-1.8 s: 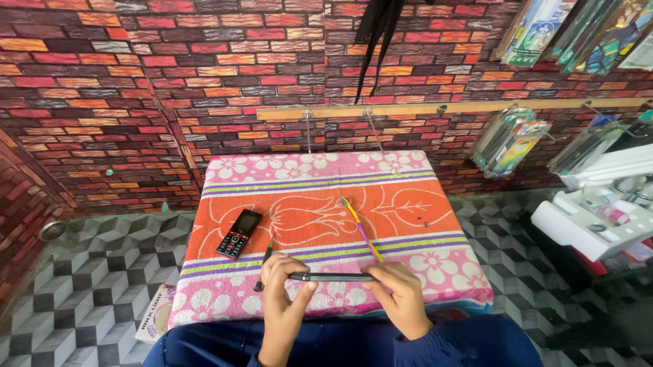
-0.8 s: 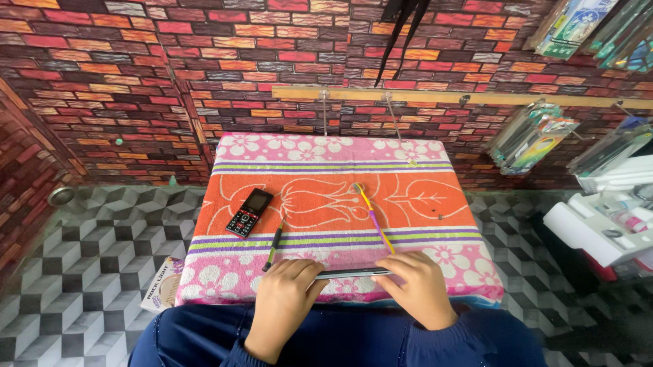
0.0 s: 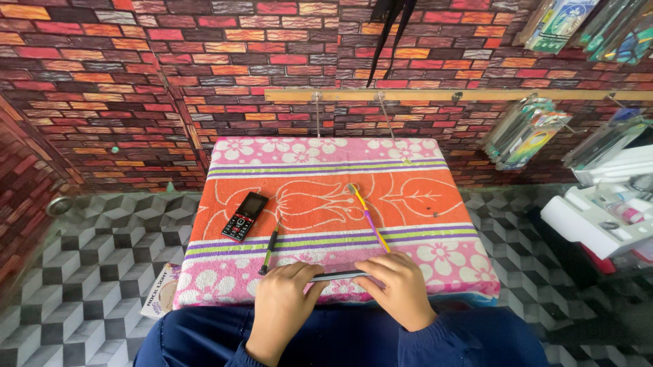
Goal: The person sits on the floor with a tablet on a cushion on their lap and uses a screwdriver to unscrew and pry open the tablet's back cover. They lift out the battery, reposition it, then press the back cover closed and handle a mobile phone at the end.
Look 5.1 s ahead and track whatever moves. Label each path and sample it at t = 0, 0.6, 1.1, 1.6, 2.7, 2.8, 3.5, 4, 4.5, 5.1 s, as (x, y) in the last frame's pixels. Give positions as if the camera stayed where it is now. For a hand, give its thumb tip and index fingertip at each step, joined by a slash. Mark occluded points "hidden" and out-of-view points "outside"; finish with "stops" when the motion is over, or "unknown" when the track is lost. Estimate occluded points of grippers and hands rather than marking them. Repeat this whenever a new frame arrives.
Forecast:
grey Samsung tablet: (337, 275) (338, 273) (340, 278) (344, 292) (347, 295) (347, 295) (347, 293) (322, 240) (332, 240) (358, 219)
yellow and purple toothbrush: (368, 217) (368, 217) (368, 217) (368, 217) (368, 217) (368, 217) (368, 217) (384, 215) stops
left hand: (327, 281)/(319, 272) (342, 278)/(330, 272) (347, 287)/(332, 281) (328, 309)/(330, 279) (327, 315)/(331, 282) (328, 316)/(331, 284) (327, 312)/(330, 280) (316, 271)/(312, 248) (329, 247)/(334, 240) (353, 219)/(360, 207)
right hand: (357, 280)/(363, 266) (355, 278)/(368, 269) (354, 291)/(361, 274) (353, 309)/(347, 285) (400, 266)/(386, 257) (398, 267)/(385, 259) (395, 258)/(387, 247) (402, 242)/(400, 231) (347, 289)/(351, 253) (365, 249)/(371, 237)

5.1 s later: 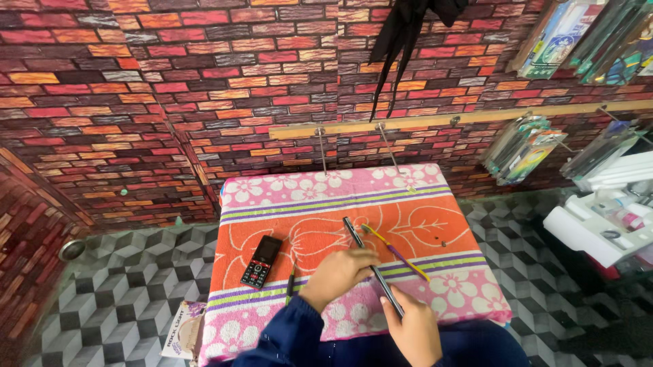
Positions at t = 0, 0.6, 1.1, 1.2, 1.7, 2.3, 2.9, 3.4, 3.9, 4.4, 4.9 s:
grey Samsung tablet: (374, 269) (384, 273) (361, 261) (358, 262) (351, 272) (341, 276) (338, 270) (343, 278) (344, 279) (345, 277) (341, 271)
green keypad phone: hidden hidden hidden hidden hidden hidden hidden (583, 221) (587, 244) (505, 260) (334, 300)
left hand: (371, 272)/(376, 259) (384, 268)/(385, 259) (376, 260)/(363, 274) (371, 253)/(356, 270) (344, 250)/(340, 265) (318, 272)/(312, 275) (323, 296)/(317, 259) (323, 285)/(329, 253) (330, 314)/(321, 263) (332, 311)/(325, 284) (339, 291)/(332, 277)
right hand: (384, 299)/(388, 285) (390, 284)/(399, 292) (372, 291)/(381, 298) (369, 293)/(377, 301) (356, 318)/(364, 312) (337, 338)/(337, 292) (348, 325)/(319, 271) (422, 271)/(421, 268) (560, 227)/(565, 219) (474, 263)/(471, 255) (341, 316)/(351, 290)

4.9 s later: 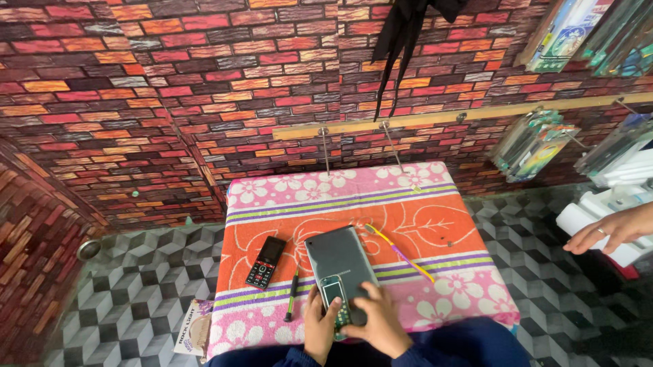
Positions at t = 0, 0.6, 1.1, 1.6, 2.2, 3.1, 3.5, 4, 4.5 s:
grey Samsung tablet: (343, 273) (387, 300) (604, 296) (605, 265) (609, 244) hidden hidden hidden hidden
green keypad phone: (335, 303) (330, 301) (323, 296) (320, 302) (320, 301) (292, 271) (311, 287) (332, 295) (343, 302)
left hand: (340, 292)/(334, 279) (328, 288)/(333, 282) (328, 293)/(326, 283) (331, 300)/(325, 284) (331, 298)/(326, 285) (298, 267)/(298, 259) (316, 289)/(313, 273) (329, 286)/(335, 280) (330, 290)/(349, 290)
right hand: (343, 318)/(353, 292) (410, 302)/(409, 288) (599, 295)/(601, 291) (596, 274)/(607, 272) (594, 257)/(612, 260) outside (348, 331)/(345, 327) (389, 277)/(391, 264) (380, 305)/(379, 291)

